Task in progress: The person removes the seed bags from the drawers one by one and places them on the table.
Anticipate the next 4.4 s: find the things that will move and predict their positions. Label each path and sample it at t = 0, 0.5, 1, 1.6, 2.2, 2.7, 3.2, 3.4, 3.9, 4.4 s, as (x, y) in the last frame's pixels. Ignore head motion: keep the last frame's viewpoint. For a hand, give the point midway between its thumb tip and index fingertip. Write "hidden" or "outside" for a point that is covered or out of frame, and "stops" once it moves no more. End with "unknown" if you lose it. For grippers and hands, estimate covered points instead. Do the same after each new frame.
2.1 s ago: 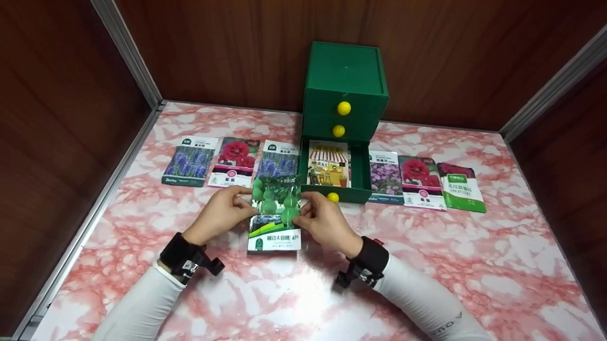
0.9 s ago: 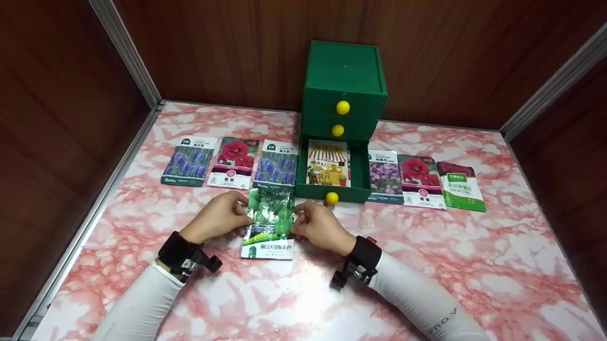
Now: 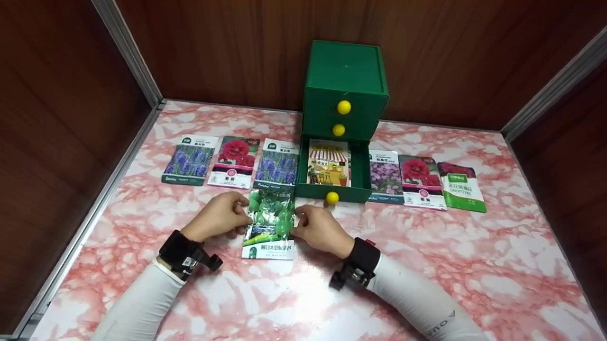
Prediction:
left hand: (256, 210) (255, 208) (258, 198) (289, 171) (327, 164) (333, 164) (334, 169) (335, 171) (336, 166) (338, 162)
right hand: (296, 219) (301, 223) (321, 198) (351, 164) (352, 160) (351, 164) (350, 167) (349, 168) (349, 168) (349, 162)

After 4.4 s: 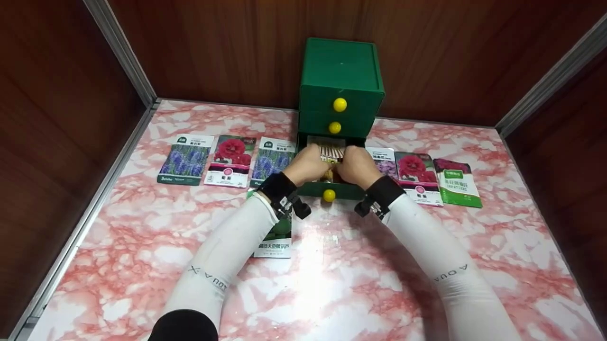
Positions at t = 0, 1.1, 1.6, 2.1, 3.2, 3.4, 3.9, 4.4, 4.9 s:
yellow seed packet with striped awning picture: (331, 158) (332, 160) (331, 169) (327, 181) (309, 215) (305, 219) (298, 227) (298, 232) (310, 233)
left hand: (334, 160) (320, 154) (316, 160) (312, 173) (294, 201) (291, 206) (285, 213) (286, 215) (297, 220)
right hand: (346, 160) (353, 152) (353, 159) (353, 171) (334, 203) (331, 207) (324, 216) (324, 220) (336, 222)

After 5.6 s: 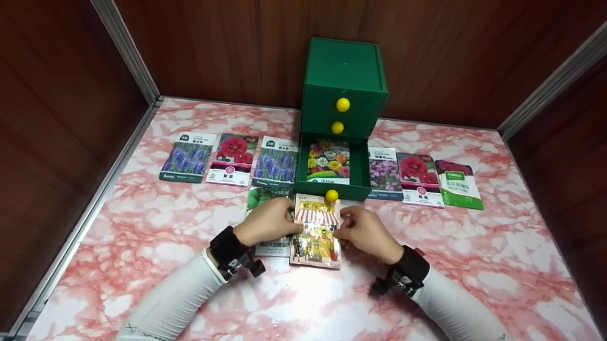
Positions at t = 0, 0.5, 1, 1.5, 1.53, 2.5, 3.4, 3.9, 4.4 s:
left hand: (304, 219) (304, 217) (304, 216) (304, 216) (304, 216) (322, 167) (326, 168) (329, 173) (329, 174)
right hand: (341, 220) (341, 220) (339, 219) (340, 222) (341, 221) (356, 162) (351, 163) (348, 170) (348, 171)

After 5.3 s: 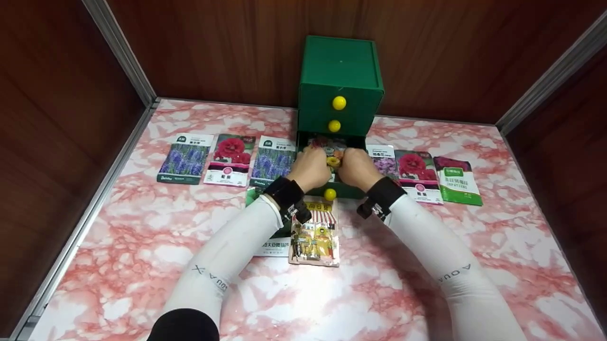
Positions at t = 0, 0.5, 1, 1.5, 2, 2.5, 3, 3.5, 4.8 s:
multicolored flower seed packet: (332, 157) (329, 158) (325, 158) (324, 161) (329, 166) (334, 174) (343, 189) (349, 205) (363, 230)
left hand: (329, 167) (323, 151) (313, 147) (312, 152) (316, 158) (319, 167) (328, 181) (333, 195) (347, 223)
right hand: (347, 164) (344, 158) (346, 151) (348, 155) (353, 160) (359, 168) (369, 184) (376, 195) (389, 220)

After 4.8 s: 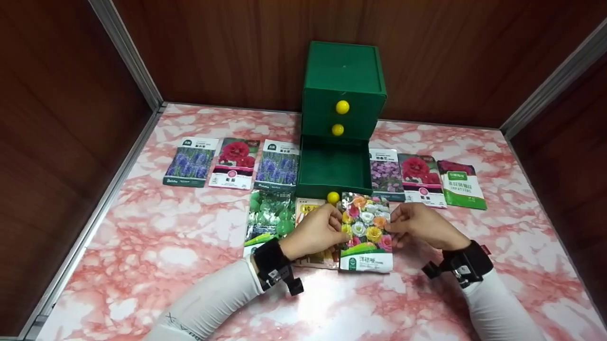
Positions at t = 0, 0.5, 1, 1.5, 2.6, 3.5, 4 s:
multicolored flower seed packet: (366, 232) (367, 235) (367, 236) (367, 237) (362, 249) stops
left hand: (350, 226) (350, 235) (349, 237) (347, 237) (336, 193) (316, 95) (320, 89)
right hand: (392, 224) (392, 223) (393, 224) (392, 225) (375, 208) (340, 202) (335, 199)

